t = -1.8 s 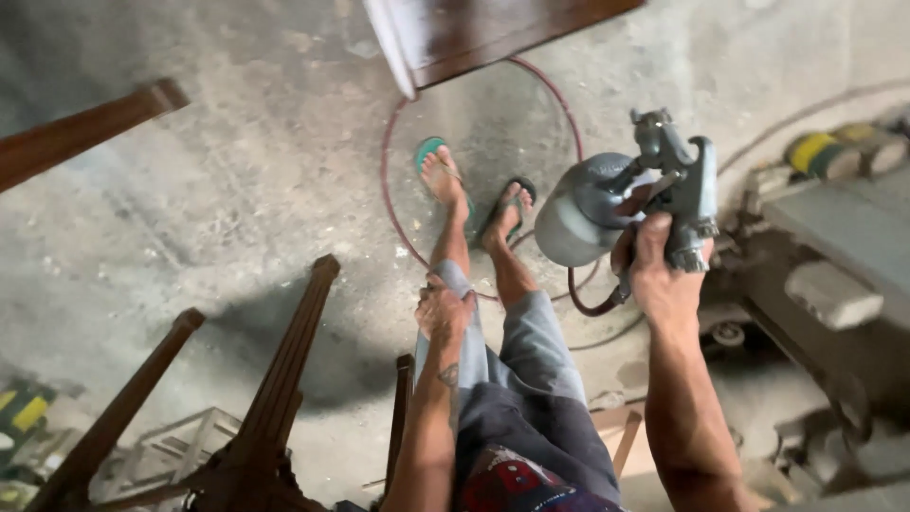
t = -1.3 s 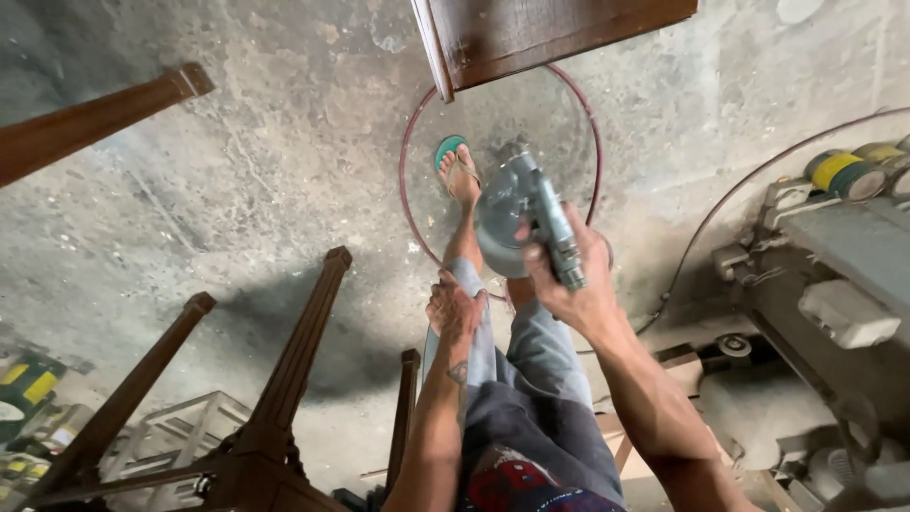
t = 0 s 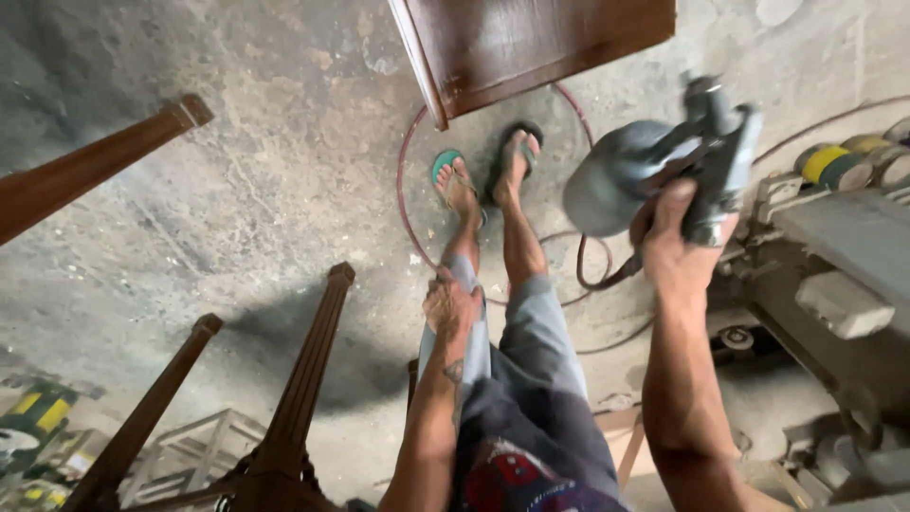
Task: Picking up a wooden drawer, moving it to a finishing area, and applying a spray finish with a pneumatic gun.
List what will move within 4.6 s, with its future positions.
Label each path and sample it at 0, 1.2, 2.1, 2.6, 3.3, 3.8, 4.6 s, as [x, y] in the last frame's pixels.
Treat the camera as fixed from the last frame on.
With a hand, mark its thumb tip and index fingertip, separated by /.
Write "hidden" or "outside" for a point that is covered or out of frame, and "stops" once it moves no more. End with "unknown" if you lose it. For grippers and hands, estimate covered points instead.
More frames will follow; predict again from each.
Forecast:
silver pneumatic spray gun with cup: [665, 168] [621, 140] [686, 109] [546, 117] [515, 87] [676, 6] outside
left hand: [480, 289]/[438, 270] [495, 267]/[449, 253] [494, 258]/[446, 247] [485, 251]/[439, 242] [474, 246]/[428, 233] [469, 244]/[424, 228] [460, 234]/[415, 219]
right hand: [680, 182]/[648, 195] [619, 162]/[606, 164] [676, 116]/[654, 132] [555, 138]/[549, 136] [516, 111]/[512, 111] [689, 2]/[630, 46] outside/[562, 36]

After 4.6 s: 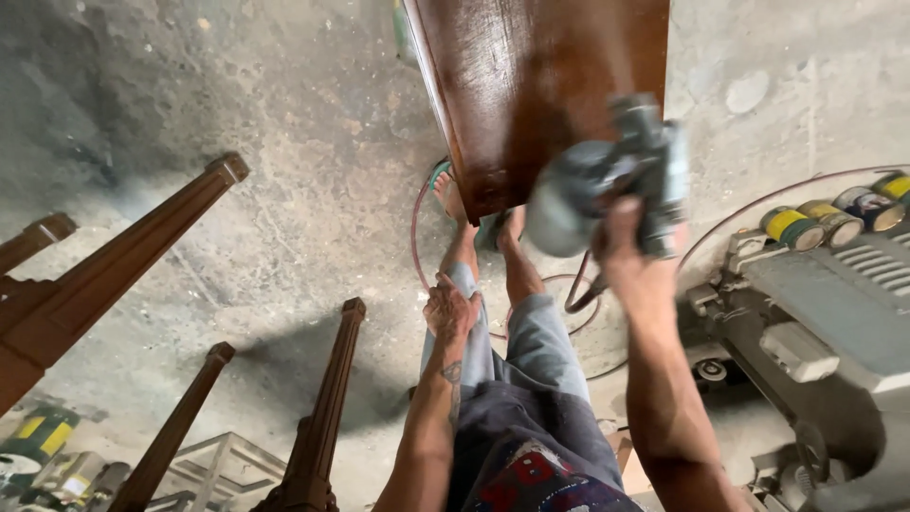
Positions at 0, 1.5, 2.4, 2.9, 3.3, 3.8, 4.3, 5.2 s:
silver pneumatic spray gun with cup: [614, 182] [525, 147] [529, 108] [675, 42] [520, 51] [715, 41] outside outside
left hand: [479, 292]/[438, 276] [476, 286]/[435, 271] [476, 285]/[432, 268] [477, 283]/[434, 267] [477, 281]/[434, 266] [480, 278]/[436, 264] [536, 264]/[487, 258] [800, 25]/[718, 40]
right hand: [616, 196]/[591, 215] [553, 148]/[538, 170] [530, 119]/[564, 38] [698, 26]/[673, 51] [516, 42]/[518, 55] [758, 16]/[722, 39] outside outside

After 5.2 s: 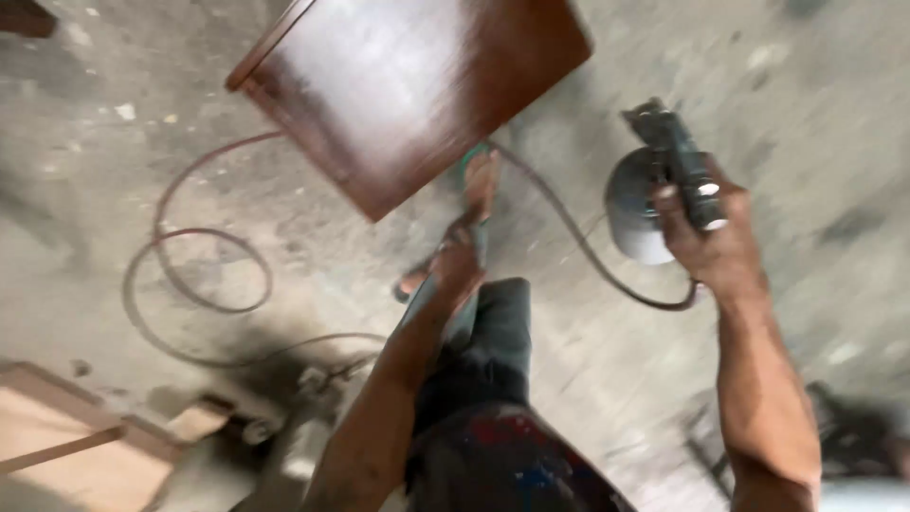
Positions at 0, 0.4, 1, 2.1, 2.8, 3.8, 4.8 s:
silver pneumatic spray gun with cup: [661, 178] outside outside outside outside outside outside
left hand: [486, 268]/[461, 227] [541, 231]/[502, 211] [613, 230]/[562, 240] [624, 52]/[598, 49] [664, 81]/[632, 74] [661, 86]/[629, 88] [658, 79]/[628, 80]
right hand: [670, 195]/[675, 193] outside outside outside outside outside outside

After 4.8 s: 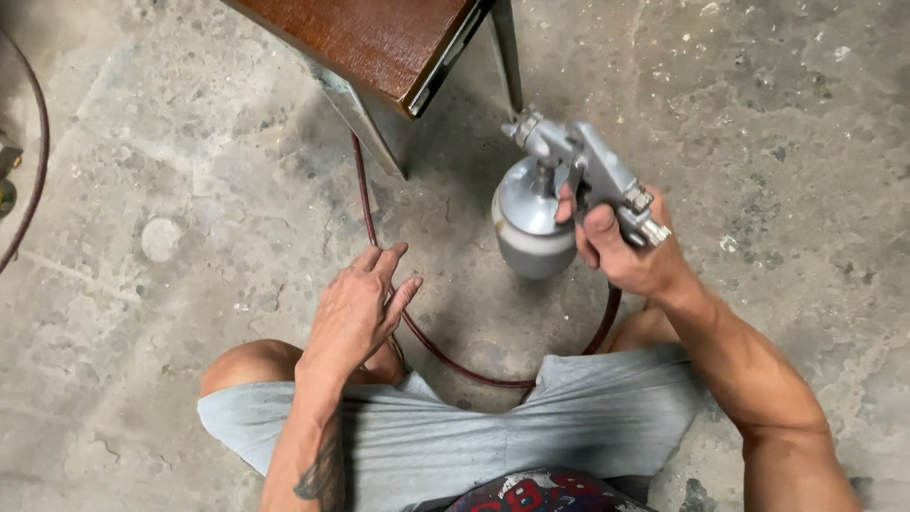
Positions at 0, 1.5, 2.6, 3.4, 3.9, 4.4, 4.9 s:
silver pneumatic spray gun with cup: [566, 185] [530, 235] [582, 191] [621, 97] [611, 71] [605, 69] [633, 84]
left hand: [416, 284]/[407, 250] [403, 273]/[392, 241] [402, 280]/[386, 249] [395, 284]/[380, 249] [399, 292]/[383, 255] stops
right hand: [610, 184]/[572, 191] [554, 285]/[528, 258] [600, 216]/[566, 218] [640, 100]/[616, 97] [625, 64]/[612, 61] [618, 60]/[609, 63] [677, 79]/[647, 73]

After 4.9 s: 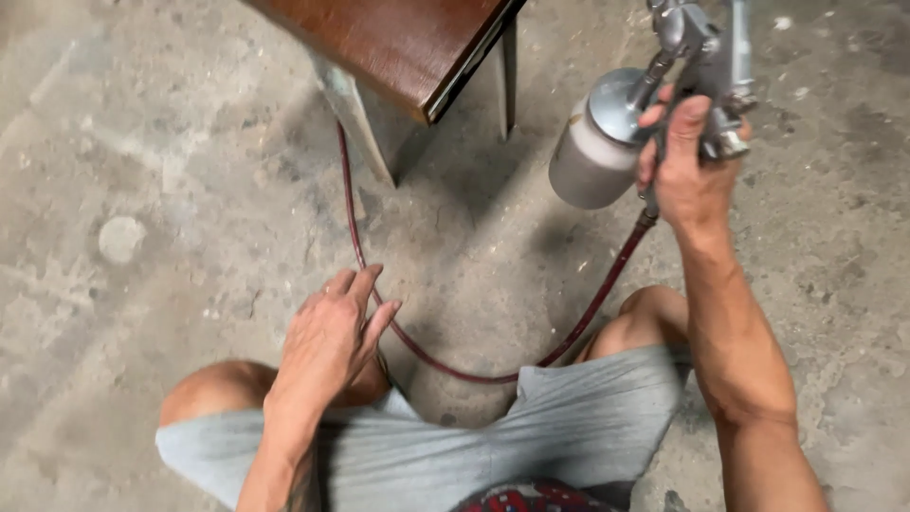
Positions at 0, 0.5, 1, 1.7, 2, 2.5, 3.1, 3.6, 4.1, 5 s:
silver pneumatic spray gun with cup: [647, 107] [579, 251] [584, 273] [573, 273] [618, 210] [647, 188] [377, 265] outside outside outside
red air hose: [455, 373] [455, 373] [455, 373] [455, 373] [455, 373] [455, 373] [455, 373] [455, 373] [455, 373] outside
left hand: [396, 304]/[378, 267] [400, 276]/[385, 242] [295, 338]/[282, 317] [283, 346]/[279, 338] [268, 352]/[269, 343] [309, 330]/[301, 333] [253, 371]/[243, 362] outside/[38, 476] outside outside
right hand: [695, 104]/[658, 97] [640, 299]/[584, 256] [632, 335]/[582, 287] [606, 315]/[574, 303] [649, 232]/[640, 180] [702, 192]/[662, 173] [383, 245]/[379, 261] outside outside outside

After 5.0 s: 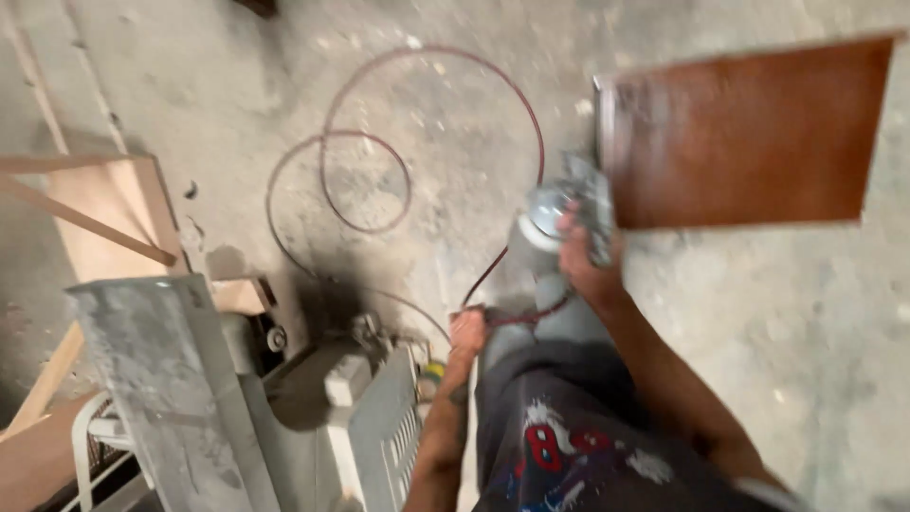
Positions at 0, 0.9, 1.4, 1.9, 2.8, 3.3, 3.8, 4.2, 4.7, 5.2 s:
silver pneumatic spray gun with cup: [569, 216] [512, 187] [524, 165] [533, 152] [527, 154] [521, 167] [523, 150] [507, 138] [487, 122] [490, 108]
red air hose: [476, 306] [351, 204] [445, 206] stops
left hand: [491, 316]/[488, 310] [367, 188]/[379, 179] [433, 147]/[433, 139] [456, 111]/[456, 105] [457, 106]/[457, 102] [471, 120]/[470, 116] [459, 96]/[453, 85] [490, 62]/[490, 51] [511, 62]/[515, 51] [512, 41]/[511, 33]
right hand: [576, 225]/[570, 212] [508, 196]/[477, 216] [523, 172]/[519, 169] [521, 160]/[529, 150] [522, 158]/[528, 150] [512, 180]/[523, 166] [523, 160]/[524, 149] unknown

